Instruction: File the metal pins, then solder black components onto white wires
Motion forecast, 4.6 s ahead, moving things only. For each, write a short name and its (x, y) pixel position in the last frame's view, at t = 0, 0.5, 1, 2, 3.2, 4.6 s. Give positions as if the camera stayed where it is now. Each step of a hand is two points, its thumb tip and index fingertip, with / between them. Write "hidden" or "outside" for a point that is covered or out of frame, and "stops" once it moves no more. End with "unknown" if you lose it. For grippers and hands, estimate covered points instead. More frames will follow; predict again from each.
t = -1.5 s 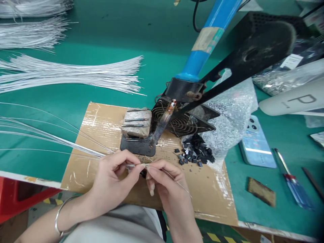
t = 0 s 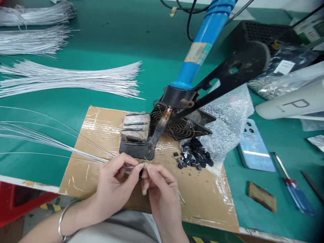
bunch of white wires with black ends: (83, 154) (82, 154) (79, 153) (85, 151) (89, 150) (89, 149)
small black component: hidden hidden (178, 157) (148, 163) (147, 164) (147, 150)
left hand: (137, 164)/(139, 173) (138, 162)/(138, 170) (136, 163)/(138, 166) (140, 164)/(141, 169) (144, 164)/(145, 169) (143, 150)/(143, 154)
right hand: (149, 167)/(144, 172) (153, 166)/(145, 166) (177, 154)/(177, 154) (153, 162)/(152, 162) (154, 163)/(149, 158) (162, 163)/(164, 173)

